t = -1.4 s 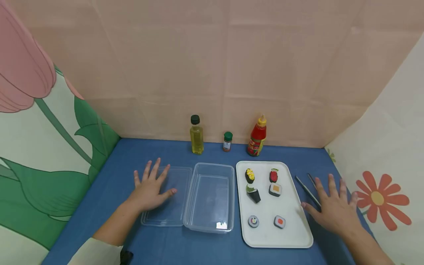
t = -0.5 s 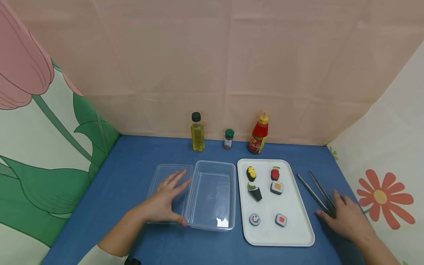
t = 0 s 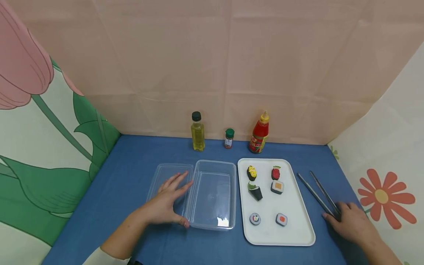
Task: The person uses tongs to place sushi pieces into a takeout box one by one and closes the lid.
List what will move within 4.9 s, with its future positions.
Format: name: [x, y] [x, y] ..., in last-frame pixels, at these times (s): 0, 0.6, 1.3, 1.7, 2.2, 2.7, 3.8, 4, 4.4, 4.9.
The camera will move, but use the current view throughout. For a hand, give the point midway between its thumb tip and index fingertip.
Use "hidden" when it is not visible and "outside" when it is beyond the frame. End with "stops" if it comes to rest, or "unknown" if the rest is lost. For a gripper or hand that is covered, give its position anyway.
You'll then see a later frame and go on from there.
metal tongs: [320, 195] [320, 195] [321, 193] [324, 191] [314, 189] [301, 192] [277, 191] stops
right hand: [328, 211] [331, 216] [335, 210] [335, 205] [323, 204] [310, 206] [285, 201] stops

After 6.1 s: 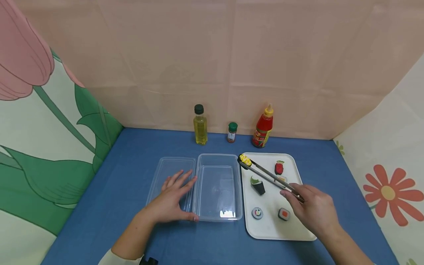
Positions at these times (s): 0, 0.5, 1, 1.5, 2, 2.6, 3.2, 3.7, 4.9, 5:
metal tongs: [273, 180] [264, 179] [250, 178] [241, 177] [234, 176] [229, 175] [229, 175] [238, 175] [264, 178] [266, 178]
yellow corn sushi: [244, 161] [235, 161] [224, 164] [217, 164] [210, 166] stops
right hand: [281, 189] [272, 188] [260, 188] [252, 185] [244, 184] [237, 183] [236, 183] [246, 182] [274, 187] [276, 188]

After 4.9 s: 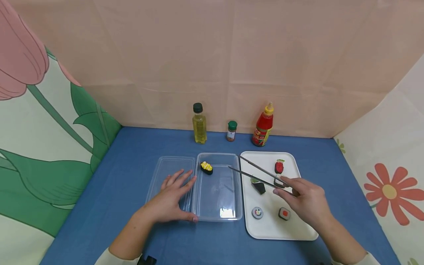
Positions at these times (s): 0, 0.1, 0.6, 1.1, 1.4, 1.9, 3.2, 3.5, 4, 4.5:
metal tongs: [264, 177] [266, 178] [281, 183] [287, 189] [288, 192] [290, 199] [290, 199] [289, 198] [288, 195] [284, 191]
green-topped sushi cone: [258, 186] [258, 186] [258, 186] [258, 186] [258, 186] [258, 186] [257, 182] [256, 180] [254, 175] [248, 171]
right hand: [274, 186] [277, 187] [291, 194] [296, 199] [297, 203] [300, 211] [301, 211] [300, 210] [299, 206] [294, 202]

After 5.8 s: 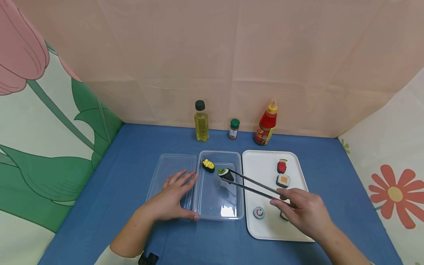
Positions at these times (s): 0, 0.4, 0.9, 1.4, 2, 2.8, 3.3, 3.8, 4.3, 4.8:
metal tongs: [260, 189] [253, 189] [246, 189] [241, 188] [238, 188] [242, 190] [251, 192] [259, 192] [267, 190] [277, 188]
green-topped sushi cone: [226, 175] [220, 177] [215, 180] [212, 180] stops
right hand: [270, 199] [262, 198] [254, 195] [249, 194] [244, 194] [252, 196] [261, 201] [269, 201] [276, 201] [286, 200]

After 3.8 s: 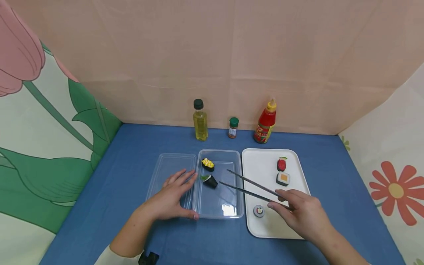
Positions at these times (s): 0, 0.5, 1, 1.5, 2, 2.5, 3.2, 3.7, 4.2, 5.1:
metal tongs: [258, 191] [267, 189] [276, 187] [286, 185] [296, 184] [305, 183] [309, 183] [308, 183] [303, 180] [301, 178]
right hand: [269, 200] [276, 200] [286, 198] [295, 197] [305, 196] [314, 195] [321, 196] [318, 195] [313, 190] [311, 189]

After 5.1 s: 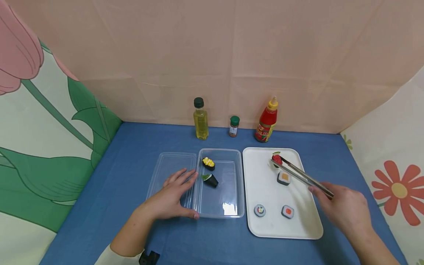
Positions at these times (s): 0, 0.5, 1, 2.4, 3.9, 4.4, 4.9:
metal tongs: [303, 177] [299, 177] [293, 177] [269, 184] [240, 201] [235, 203] [236, 202]
red roe sushi: [277, 160] [271, 159] [263, 159] [238, 168] [211, 195] [208, 198] [208, 198]
right hand: [312, 189] [308, 189] [303, 189] [280, 195] [250, 209] [244, 209] [245, 208]

